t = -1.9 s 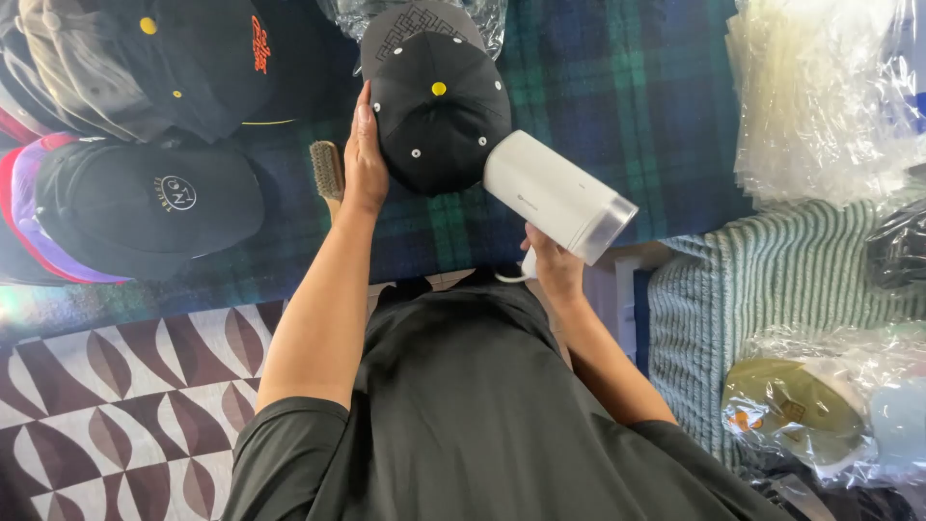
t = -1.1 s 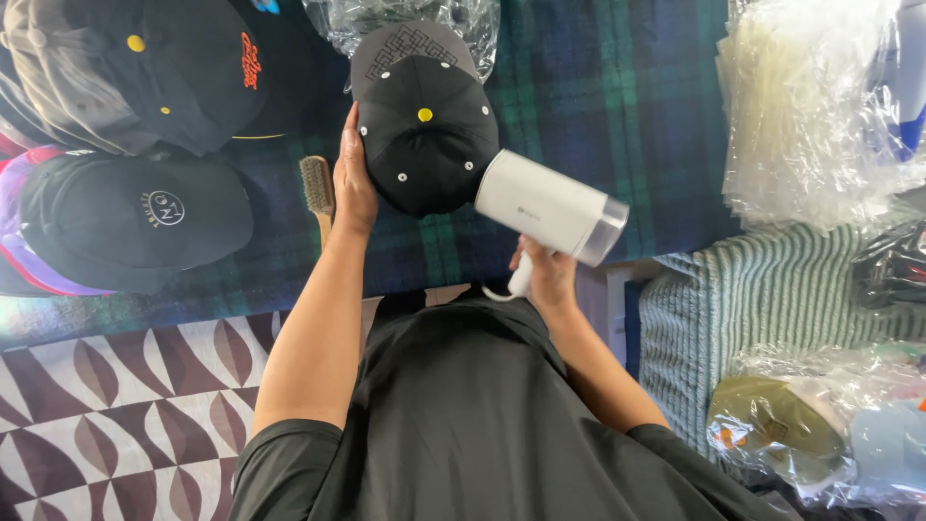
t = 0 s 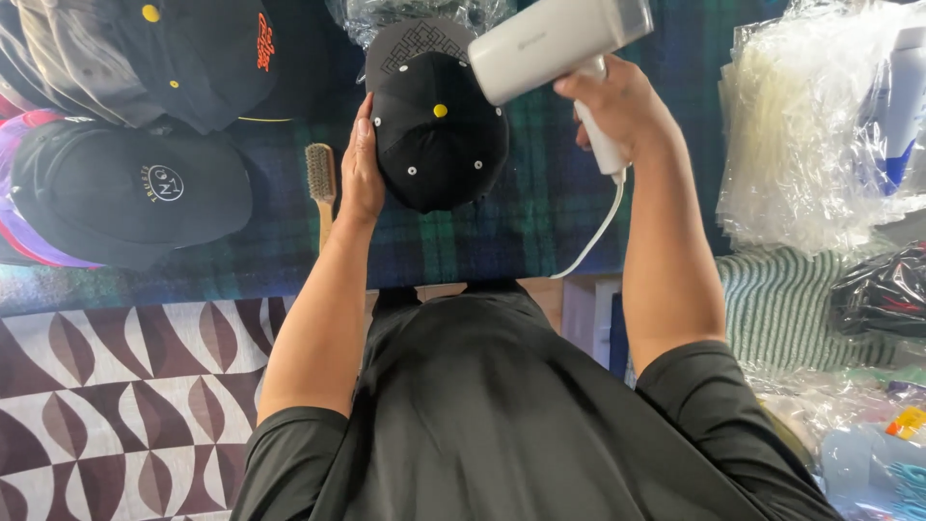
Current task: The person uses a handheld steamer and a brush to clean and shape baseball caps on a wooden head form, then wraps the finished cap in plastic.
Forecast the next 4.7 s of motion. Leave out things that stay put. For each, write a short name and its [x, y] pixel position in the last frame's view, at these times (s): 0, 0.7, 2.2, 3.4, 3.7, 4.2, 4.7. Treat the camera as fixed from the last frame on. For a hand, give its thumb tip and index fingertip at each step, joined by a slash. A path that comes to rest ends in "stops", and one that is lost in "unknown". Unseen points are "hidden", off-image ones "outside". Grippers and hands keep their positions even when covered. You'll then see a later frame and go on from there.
black baseball cap with grey patterned brim: [435, 116] [445, 117] [449, 117] [463, 68] [452, 69] [447, 145] [441, 154]
white handheld steamer: [557, 46] [585, 145] [577, 139] stops
left hand: [364, 124]/[374, 97] [372, 111]/[384, 100] [373, 89]/[384, 92] [416, 179]/[413, 162] [359, 125]/[358, 105] [383, 230]/[374, 209] [360, 185]/[348, 159]
right hand: [568, 91]/[571, 75] [580, 184]/[604, 165] [513, 89]/[504, 86] [525, 112]/[521, 114] [520, 85]/[512, 82] [501, 184]/[505, 180] [534, 139]/[534, 119]

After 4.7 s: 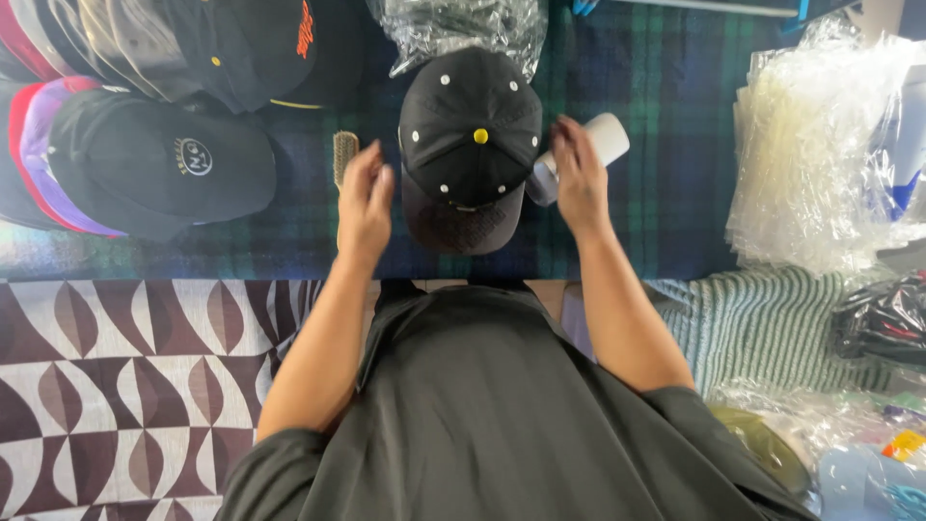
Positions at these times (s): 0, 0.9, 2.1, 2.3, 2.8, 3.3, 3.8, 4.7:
white handheld steamer: [600, 142] [600, 142] [600, 142] [576, 156] [605, 154] [638, 123] [630, 208] [551, 146]
left hand: [388, 171]/[379, 145] [411, 58]/[434, 78] [389, 164]/[380, 152] [410, 214]/[409, 203] [427, 213]/[428, 209] [406, 88]/[422, 89] [462, 45]/[472, 62] [455, 31]/[461, 56]
right hand: [558, 140]/[560, 121] [537, 72]/[513, 95] [564, 132]/[559, 112] [575, 208]/[599, 183] [593, 204]/[605, 182] [596, 178]/[604, 150] [613, 259]/[600, 259] [547, 214]/[562, 180]

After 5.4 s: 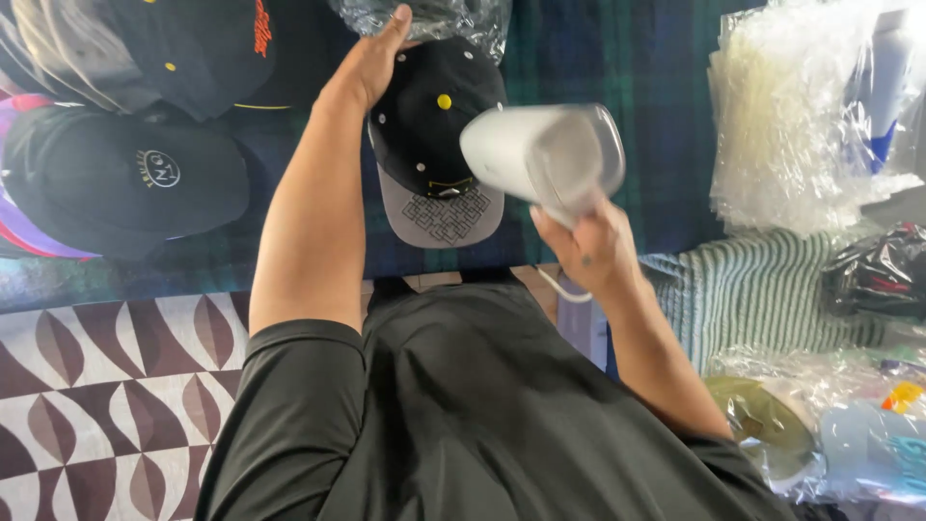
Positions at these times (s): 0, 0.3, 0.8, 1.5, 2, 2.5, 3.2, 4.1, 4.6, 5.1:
black baseball cap with grey patterned brim: [434, 137] [436, 133] [445, 130] [449, 126] [451, 127] [438, 132] [431, 137] [415, 117] [415, 117] [435, 148]
white handheld steamer: [541, 156] [549, 124] [589, 145] [540, 208] [536, 213] [540, 179] [522, 187] [456, 168] [343, 159] [382, 87]
left hand: [404, 12]/[418, 38] [406, 8]/[414, 25] [407, 1]/[418, 26] [410, 4]/[418, 29] [410, 8]/[418, 32] [408, 18]/[416, 40] [410, 25]/[414, 42] [357, 190]/[367, 176] [399, 201]/[396, 187] [390, 153]/[346, 128]
right hand: [540, 216]/[557, 184] [546, 187]/[556, 175] [558, 195]/[566, 175] [501, 246]/[513, 225] [500, 244]/[508, 217] [521, 222]/[552, 194] [504, 217]/[521, 189] [466, 217]/[504, 185] [408, 290]/[399, 207] [451, 68]/[440, 39]

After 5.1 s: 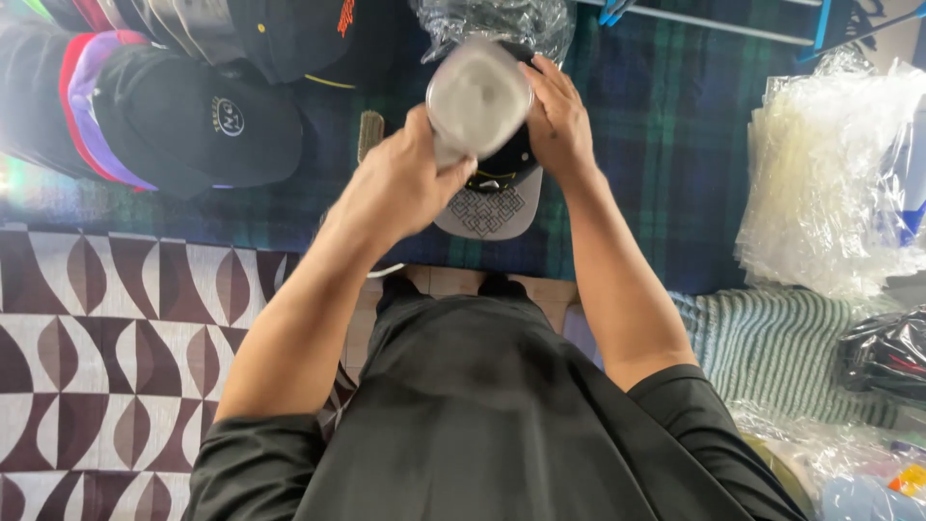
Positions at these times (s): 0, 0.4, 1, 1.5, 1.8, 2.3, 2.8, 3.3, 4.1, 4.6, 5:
black baseball cap with grey patterned brim: [499, 166] [490, 144] [491, 145] [497, 168] [498, 161] [480, 143] [484, 144] [472, 137] [481, 116] [477, 141] [479, 128]
white handheld steamer: [476, 101] [384, 101] [375, 159] [448, 111] [440, 127] [399, 211] [419, 221] [441, 234] [454, 181] [425, 236] [448, 215]
left hand: [465, 162]/[429, 132] [410, 149]/[393, 139] [384, 195]/[383, 189] [450, 174]/[423, 152] [447, 190]/[411, 140] [424, 243]/[397, 218] [426, 239]/[406, 212] [442, 259]/[431, 233] [442, 227]/[422, 183] [440, 258]/[418, 228] [460, 275]/[421, 228]
right hand: [528, 96]/[523, 69] [532, 91]/[531, 69] [537, 92]/[539, 63] [529, 89]/[532, 54] [523, 74]/[517, 49] stops

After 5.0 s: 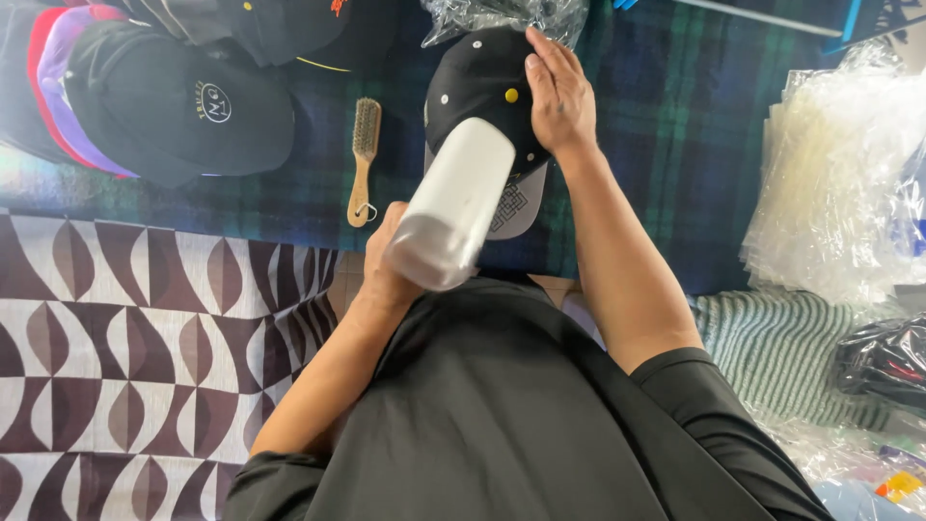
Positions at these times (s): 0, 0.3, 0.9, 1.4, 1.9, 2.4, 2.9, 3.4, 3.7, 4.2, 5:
black baseball cap with grey patterned brim: [488, 113] [500, 167] [489, 132] [499, 132] [479, 79] [515, 119] [515, 119] [488, 133] [488, 134] [499, 130] [492, 138]
white handheld steamer: [451, 203] [478, 101] [362, 128] [404, 125] [595, 113] [580, 175] [617, 169] [633, 151] [585, 202] [475, 220] [529, 236]
left hand: [463, 264]/[423, 216] [448, 159]/[415, 139] [369, 163]/[373, 169] [412, 179]/[402, 162] [538, 146]/[515, 126] [533, 214]/[510, 182] [549, 270]/[554, 232] [431, 198]/[428, 183] [428, 199]/[428, 186] [387, 193]/[439, 183] [420, 196]/[440, 197]
right hand: [534, 60]/[529, 33] [531, 64]/[529, 35] [540, 58]/[539, 36] [564, 59]/[541, 70] [536, 104]/[544, 90] [551, 240]/[537, 215] [581, 210]/[584, 199] [615, 192]/[626, 183] [584, 240]/[592, 256] [472, 260]/[508, 241] [537, 273]/[563, 240]

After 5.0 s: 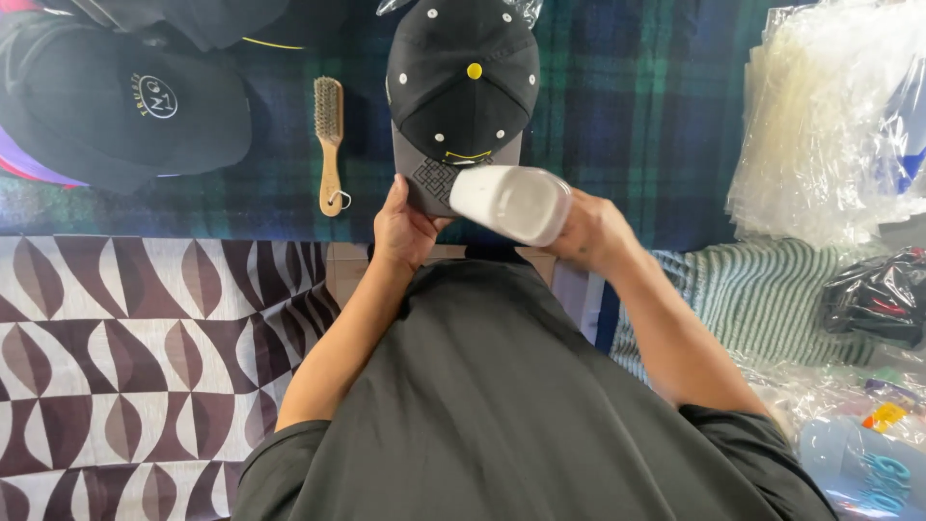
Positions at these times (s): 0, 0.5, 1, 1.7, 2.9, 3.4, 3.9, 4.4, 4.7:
black baseball cap with grey patterned brim: [460, 101] [459, 102] [462, 91] [457, 99] [468, 83] stops
white handheld steamer: [511, 203] [566, 153] [432, 179] [572, 179] [583, 129] [602, 113] outside [595, 104] outside
left hand: [394, 172]/[416, 171] [392, 170]/[410, 167] [349, 172]/[411, 162] [401, 174]/[409, 170] [403, 84]/[374, 36] [411, 85]/[381, 39] [404, 88]/[378, 47] [409, 90]/[382, 49] [413, 83]/[385, 40]
right hand: [522, 240]/[547, 203] [572, 188]/[610, 183] [452, 223]/[475, 182] [572, 217]/[594, 197] [576, 157]/[570, 160] [597, 149]/[593, 146] [593, 10]/[582, 33] [592, 154]/[594, 152] [582, 29]/outside

